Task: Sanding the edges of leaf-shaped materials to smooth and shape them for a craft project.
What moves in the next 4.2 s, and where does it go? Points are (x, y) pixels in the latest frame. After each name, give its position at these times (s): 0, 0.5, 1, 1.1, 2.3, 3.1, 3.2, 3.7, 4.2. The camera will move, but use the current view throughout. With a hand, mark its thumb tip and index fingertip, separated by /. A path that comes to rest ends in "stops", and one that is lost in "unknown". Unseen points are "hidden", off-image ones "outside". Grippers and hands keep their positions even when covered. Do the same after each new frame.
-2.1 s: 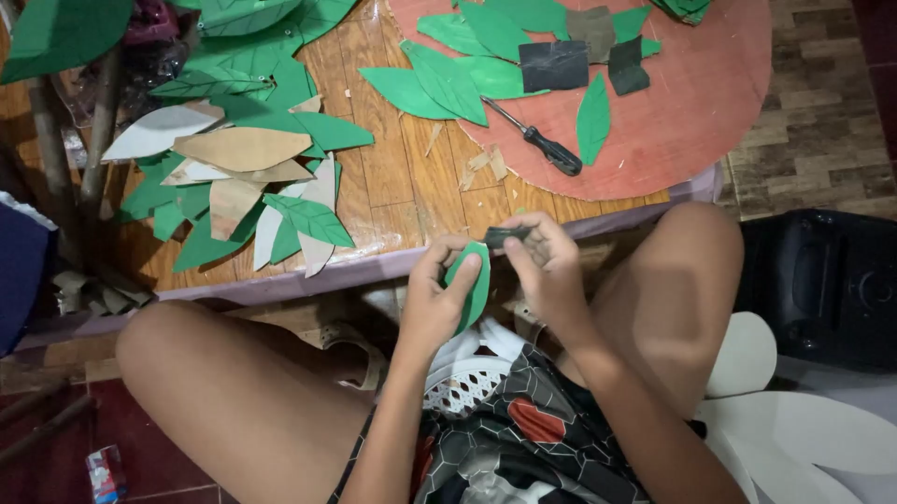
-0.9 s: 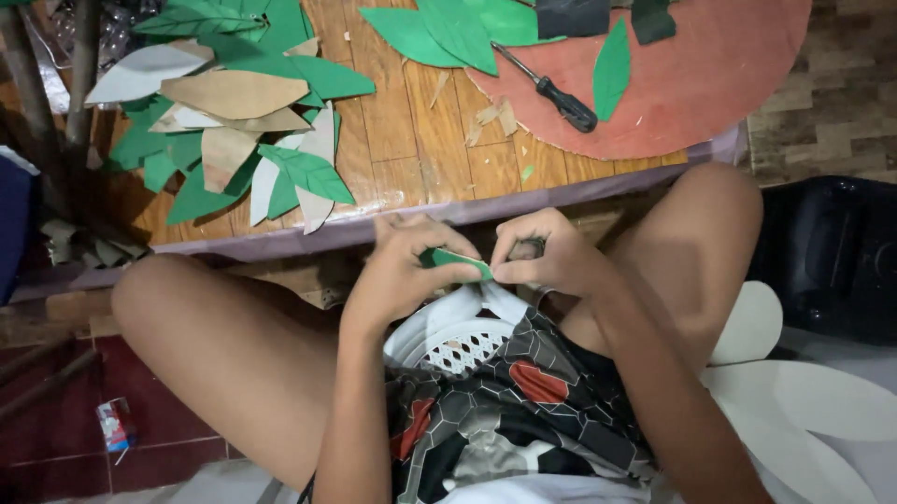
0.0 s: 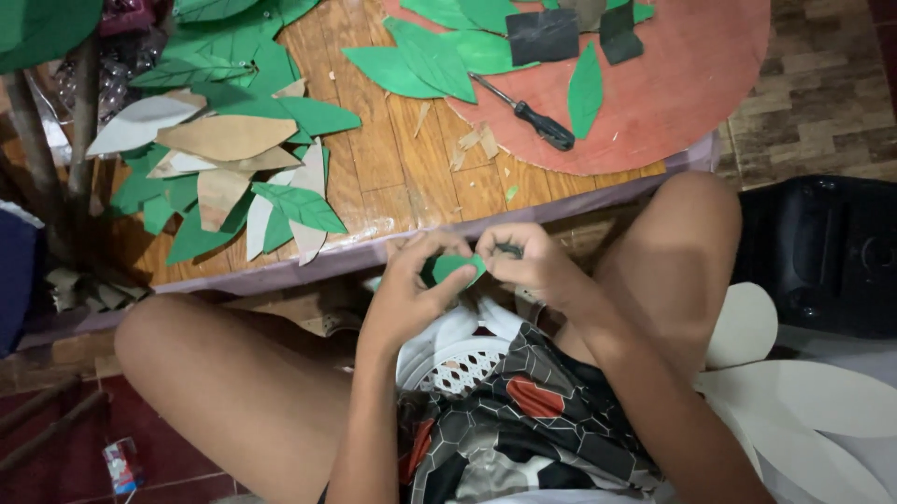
green and brown cardboard leaf: (454, 269) (461, 296) (463, 294) (461, 287) (453, 287) (448, 293) (448, 295) (436, 302) (440, 295)
folded black sandpaper: (509, 251) (534, 212) (516, 244) (516, 241) (505, 209) (469, 232) (469, 235) hidden hidden
left hand: (477, 277)/(471, 255) (454, 260)/(461, 245) (441, 233)/(461, 225) (449, 231)/(468, 226) (428, 223)/(448, 237) (433, 227)/(451, 247) (433, 227)/(448, 248) (440, 227)/(460, 231) (438, 234)/(447, 257)
right hand: (489, 270)/(486, 276) (515, 209)/(511, 224) (481, 248)/(474, 227) (480, 240)/(479, 238) (494, 219)/(504, 203) (458, 233)/(437, 205) (456, 232)/(436, 212) (448, 259)/(431, 246) (456, 225)/(422, 227)

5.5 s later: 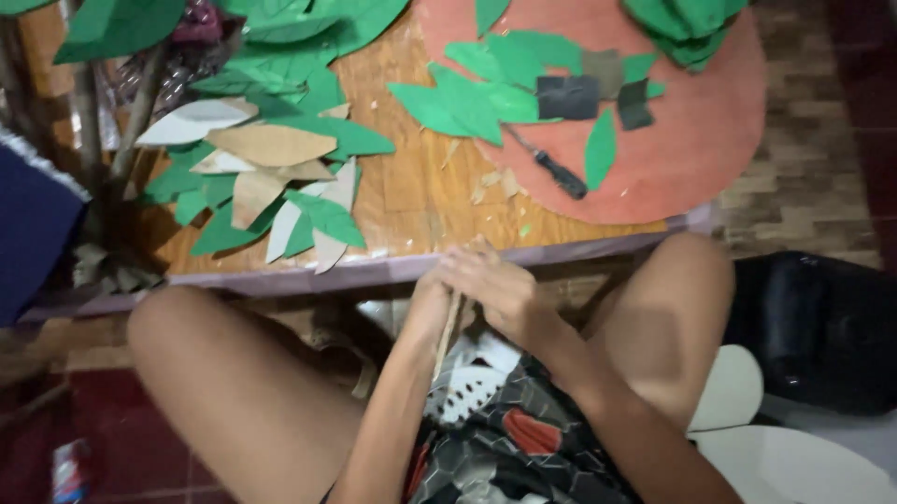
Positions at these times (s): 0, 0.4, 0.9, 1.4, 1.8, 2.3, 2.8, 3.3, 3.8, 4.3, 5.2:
green and brown cardboard leaf: (451, 319) (455, 308) (454, 293) (451, 304) (459, 307) (457, 292) (459, 280) (468, 274) (460, 264) (404, 245) (468, 253)
folded black sandpaper: hidden hidden hidden hidden hidden hidden (536, 296) (495, 298) (493, 311) (512, 357) (497, 278)
left hand: (453, 254)/(464, 258) (457, 267)/(466, 265) (451, 259)/(466, 263) (447, 259)/(457, 270) (454, 256)/(466, 255) (453, 244)/(457, 245) (427, 234)/(440, 243) (459, 247)/(451, 240) (446, 238)/(439, 231) (365, 230)/(363, 231) (458, 246)/(452, 241)
right hand: (474, 285)/(434, 274) (485, 273)/(443, 270) (473, 324)/(433, 321) (455, 339)/(441, 331) (472, 291)/(443, 277) (470, 333)/(445, 324) (527, 279)/(514, 288) (484, 277)/(501, 306) (476, 283)/(496, 316) (491, 330)/(521, 351) (479, 269)/(502, 275)

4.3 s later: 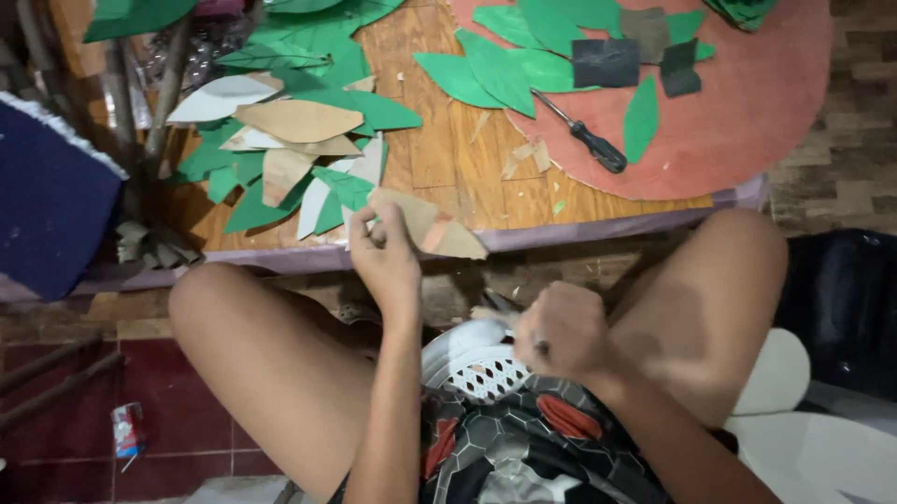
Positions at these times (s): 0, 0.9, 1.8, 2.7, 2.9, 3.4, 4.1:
green and brown cardboard leaf: (429, 227) (496, 236) (500, 240) (457, 227) (477, 235) (506, 242) (482, 242)
folded black sandpaper: (540, 346) (526, 263) (538, 256) (511, 342) (549, 280) (537, 255) (529, 278)
left hand: (390, 211)/(387, 212) (485, 228)/(479, 224) (491, 233)/(485, 226) (427, 214)/(422, 214) (448, 225)/(443, 222) (498, 244)/(494, 244) (473, 236)/(468, 243)
right hand: (519, 317)/(550, 340) (507, 252)/(532, 259) (513, 240)/(519, 227) (488, 316)/(479, 330) (519, 258)/(523, 263) (521, 244)/(529, 232) (500, 270)/(497, 266)

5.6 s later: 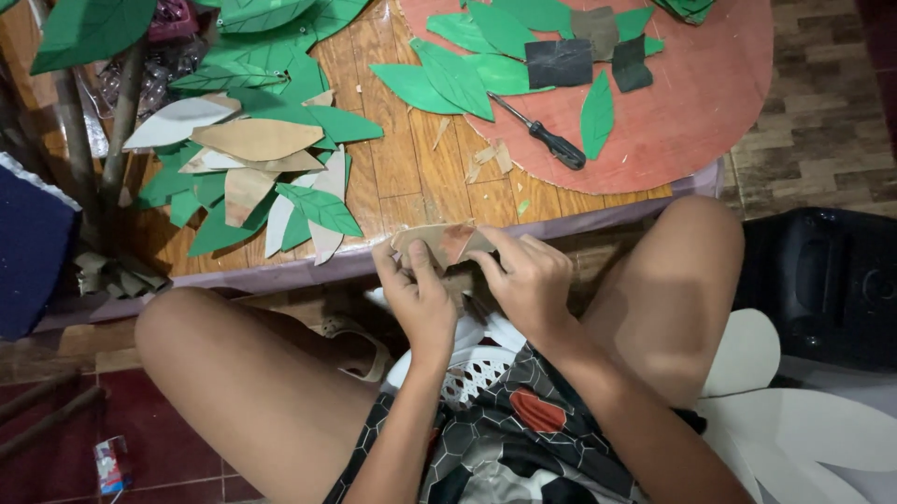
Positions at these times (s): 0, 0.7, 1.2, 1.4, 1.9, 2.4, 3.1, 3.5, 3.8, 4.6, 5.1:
green and brown cardboard leaf: (444, 244) (430, 263) (416, 280) (416, 281) (418, 279) (425, 283) (433, 270) (433, 274) (446, 272) (451, 287) (455, 284)
folded black sandpaper: hidden (482, 278) (486, 280) (488, 281) (492, 283) (474, 315) (475, 294) (483, 300) (485, 296) (489, 305) (506, 287)
left hand: (413, 242)/(414, 237) (375, 242)/(393, 234) (343, 252)/(393, 264) (345, 251)/(395, 266) (362, 238)/(405, 268) (359, 236)/(403, 262) (386, 237)/(425, 260) (379, 243)/(419, 249) (400, 238)/(437, 262) (409, 257)/(443, 269) (408, 251)/(444, 270)
right hand: (472, 246)/(485, 225) (449, 269)/(467, 255) (443, 295)/(466, 312) (444, 293)/(471, 316) (484, 282)/(477, 260) (464, 327)/(461, 311) (450, 297)/(458, 287) (459, 304)/(468, 296) (463, 296)/(468, 290) (466, 307)/(471, 302) (475, 302)/(480, 296)

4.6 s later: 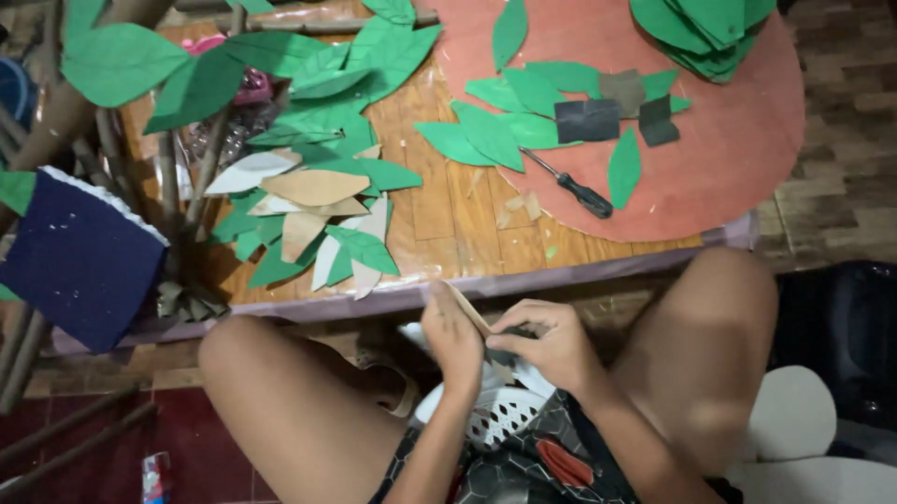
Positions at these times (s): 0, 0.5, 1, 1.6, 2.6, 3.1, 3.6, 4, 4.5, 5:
green and brown cardboard leaf: (476, 321) (480, 318) (464, 307) (493, 325) (474, 312) (475, 312) (463, 311) (452, 304) (441, 304) (432, 298)
folded black sandpaper: (513, 340) (530, 324) (498, 340) (507, 330) (494, 317) (496, 314) (495, 327) (473, 313) (489, 329) (492, 335)
left hand: (438, 291)/(471, 303) (436, 285)/(471, 305) (414, 266)/(456, 289) (452, 269)/(488, 305) (431, 272)/(467, 295) (427, 272)/(455, 273) (411, 280)/(450, 301) (413, 287)/(449, 303) (378, 281)/(415, 291) (364, 268)/(412, 282)
right hand: (491, 341)/(496, 336) (500, 337)/(505, 330) (481, 345)/(489, 318) (492, 323)/(520, 314) (480, 337)/(501, 328) (499, 316)/(490, 292) (489, 336)/(478, 316) (480, 341)/(473, 309) (480, 352)/(484, 306) (480, 342)/(478, 318)

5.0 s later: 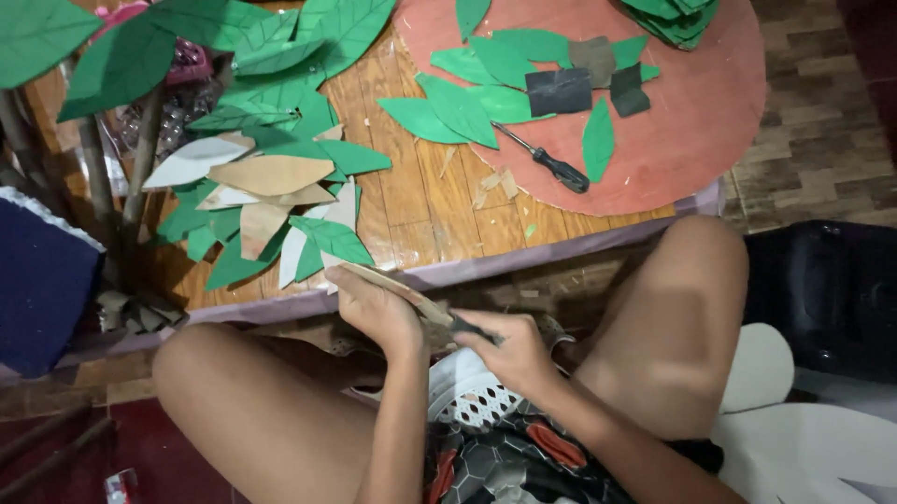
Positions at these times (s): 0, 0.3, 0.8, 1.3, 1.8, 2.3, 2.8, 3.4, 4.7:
green and brown cardboard leaf: (406, 295) (451, 296) (414, 311) (421, 306) (441, 299) (432, 293) (444, 291) (450, 304) (488, 358)
folded black sandpaper: (469, 328) (486, 311) (489, 314) (474, 344) (472, 331) (471, 335) (477, 331) (487, 335) (509, 292)
left hand: (329, 268)/(384, 279) (404, 271)/(438, 284) (365, 268)/(396, 266) (367, 262)/(405, 285) (393, 253)/(428, 282) (392, 250)/(421, 268) (416, 250)/(443, 259) (416, 252)/(446, 271) (470, 276)/(493, 322)
right hand: (458, 336)/(455, 311) (473, 310)/(470, 296) (475, 302)/(482, 315) (454, 336)/(477, 347) (451, 321)/(471, 344) (442, 333)/(463, 347) (452, 321)/(471, 339) (463, 328)/(482, 346) (493, 280)/(503, 305)

